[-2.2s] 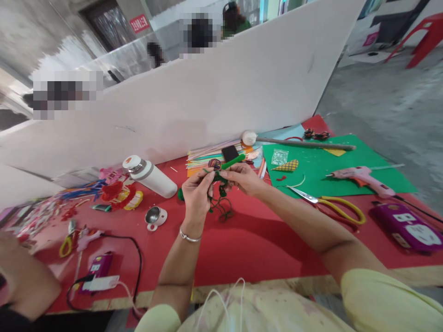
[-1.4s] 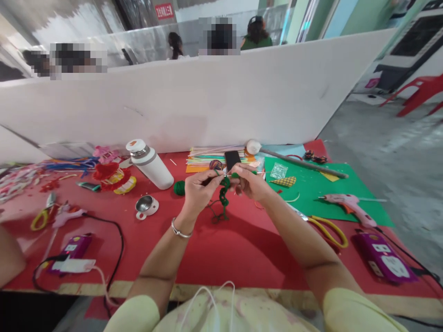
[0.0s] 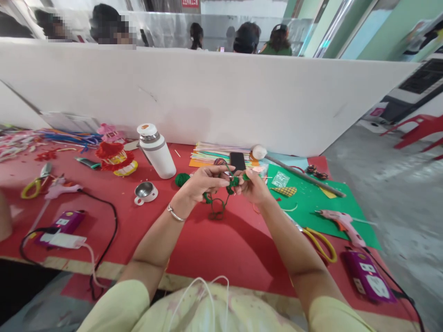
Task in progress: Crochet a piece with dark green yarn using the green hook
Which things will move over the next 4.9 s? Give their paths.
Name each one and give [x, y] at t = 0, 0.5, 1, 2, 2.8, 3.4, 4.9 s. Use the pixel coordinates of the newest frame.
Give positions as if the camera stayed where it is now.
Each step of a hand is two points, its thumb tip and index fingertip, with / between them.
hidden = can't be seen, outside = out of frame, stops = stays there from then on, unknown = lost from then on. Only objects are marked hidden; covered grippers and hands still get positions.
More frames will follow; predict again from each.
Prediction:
green crochet hook: [245, 176] [247, 181] [246, 180] [258, 183] [243, 192] [246, 191] [254, 187]
dark green crochet piece: [231, 185] [233, 191] [234, 190] [228, 186] [222, 172] [224, 179] [223, 188]
left hand: [229, 184]/[234, 169] [233, 189]/[238, 176] [233, 188]/[238, 172] [227, 187]/[233, 179] [228, 171]/[226, 162] [230, 179]/[231, 170] [234, 179]/[232, 167]
right hand: [246, 168]/[241, 181] [243, 174]/[241, 188] [242, 172]/[240, 184] [242, 179]/[239, 193] [233, 184]/[229, 179] [232, 189]/[228, 182] [245, 179]/[234, 183]

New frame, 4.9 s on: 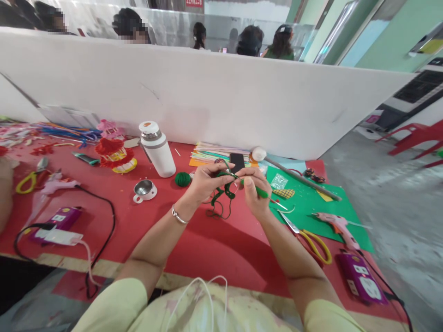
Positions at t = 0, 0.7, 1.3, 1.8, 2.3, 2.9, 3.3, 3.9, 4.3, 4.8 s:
green crochet hook: [255, 188] [245, 182] [243, 186] [250, 189] [247, 186] [249, 190] [251, 191] [251, 193] [247, 197] [242, 196]
dark green crochet piece: [224, 188] [215, 179] [210, 182] [209, 184] [216, 173] [218, 186] stops
left hand: [236, 180]/[233, 167] [220, 168]/[219, 160] [218, 169]/[218, 163] [214, 174]/[217, 167] [227, 174]/[226, 169] [223, 175]/[228, 165] [220, 176]/[225, 167] [223, 174]/[225, 163] stops
right hand: [246, 179]/[235, 184] [238, 179]/[225, 176] [228, 185]/[224, 174] [236, 187]/[227, 182] [237, 175]/[226, 180] [236, 193]/[233, 180] [237, 188]/[232, 181] [237, 187]/[228, 182] [234, 188]/[227, 182] [232, 188]/[225, 180]

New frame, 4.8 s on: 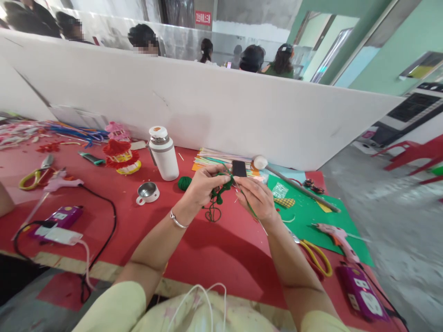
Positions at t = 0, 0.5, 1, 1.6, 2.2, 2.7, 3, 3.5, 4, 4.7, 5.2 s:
green crochet hook: [247, 202] [258, 195] [245, 200] [241, 198] [253, 195] [257, 198] [265, 195] [260, 190] [265, 187] [265, 189] [263, 192]
dark green crochet piece: [221, 191] [226, 189] [223, 194] [226, 190] [218, 192] [215, 193] [218, 197] [224, 197] [222, 186] [223, 188] [234, 189]
left hand: [233, 178]/[231, 167] [235, 181]/[234, 169] [237, 179]/[235, 168] [234, 176]/[231, 167] [233, 179]/[233, 168] [230, 182]/[232, 171] [232, 189]/[236, 180] [236, 186]/[237, 173] [235, 180]/[232, 171] [236, 180]/[234, 171] [238, 186]/[238, 172]
right hand: [237, 193]/[231, 186] [245, 187]/[237, 187] [233, 195]/[234, 184] [230, 192]/[232, 181] [238, 195]/[238, 183] [243, 197]/[237, 187] [250, 195]/[240, 197] [249, 181]/[237, 189] [255, 175]/[246, 184] [254, 176]/[243, 183] [253, 181]/[241, 183]

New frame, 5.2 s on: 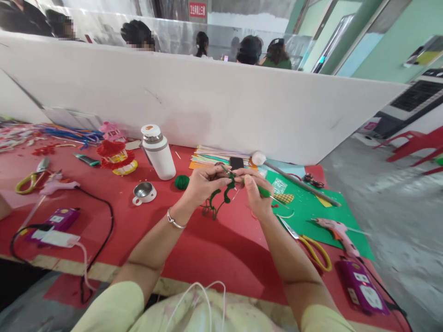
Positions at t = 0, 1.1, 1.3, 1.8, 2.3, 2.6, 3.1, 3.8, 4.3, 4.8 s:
green crochet hook: [258, 189] [256, 180] [256, 182] [254, 191] [262, 186] [260, 187] [257, 191] [253, 191] [258, 188] [253, 192]
dark green crochet piece: [228, 187] [230, 188] [226, 190] [218, 184] [221, 193] [223, 188] [221, 189] [230, 181] [223, 189] [223, 187]
right hand: [247, 178]/[235, 181] [251, 170]/[239, 180] [249, 173]/[240, 184] [239, 185]/[232, 188] [247, 178]/[237, 188] [246, 178]/[236, 186] [245, 182]/[234, 185] [243, 180]/[234, 178] [243, 181]/[237, 190] [239, 186]/[233, 188]

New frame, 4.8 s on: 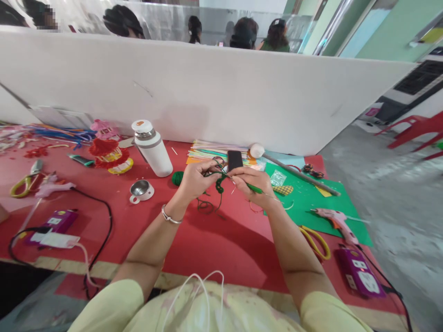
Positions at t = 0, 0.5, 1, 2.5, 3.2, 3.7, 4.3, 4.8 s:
green crochet hook: [250, 186] [251, 187] [237, 192] [249, 188] [241, 189] [237, 188] [242, 191] [248, 193]
dark green crochet piece: [219, 182] [217, 182] [221, 178] [219, 186] [221, 180] [219, 175] [213, 188] [206, 189]
left hand: [222, 175]/[224, 165] [222, 174]/[225, 166] [225, 172]/[223, 159] [226, 175]/[226, 165] [227, 173]/[226, 164] [226, 173]/[224, 166] [219, 177]/[223, 169] [214, 182]/[222, 176]
right hand: [235, 180]/[229, 183] [236, 180]/[229, 184] [227, 182]/[223, 175] [238, 180]/[228, 180] [230, 187]/[228, 179] [229, 180]/[226, 178] [227, 193]/[225, 180] [232, 192]/[225, 188]

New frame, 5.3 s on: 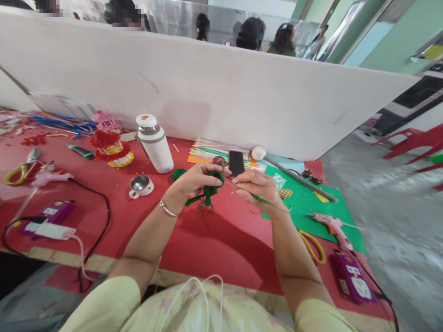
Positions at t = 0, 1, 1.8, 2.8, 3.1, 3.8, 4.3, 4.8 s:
green crochet hook: [255, 196] [256, 189] [242, 188] [266, 177] [263, 177] [256, 185] [247, 178] [244, 179]
dark green crochet piece: [211, 188] [214, 187] [217, 186] [220, 187] [220, 187] [221, 187] [222, 173] [233, 186]
left hand: [224, 185]/[231, 173] [225, 180]/[228, 173] [228, 179]/[233, 171] [230, 175]/[230, 173] [231, 176]/[230, 174] [230, 176]/[231, 173] [227, 169]/[225, 166] [228, 170]/[223, 156]
right hand: [236, 192]/[231, 190] [243, 179]/[233, 179] [234, 181]/[227, 180] [279, 168]/[252, 173] [276, 168]/[250, 175] [240, 177]/[235, 178] [239, 169]/[229, 177] [238, 170]/[229, 182]

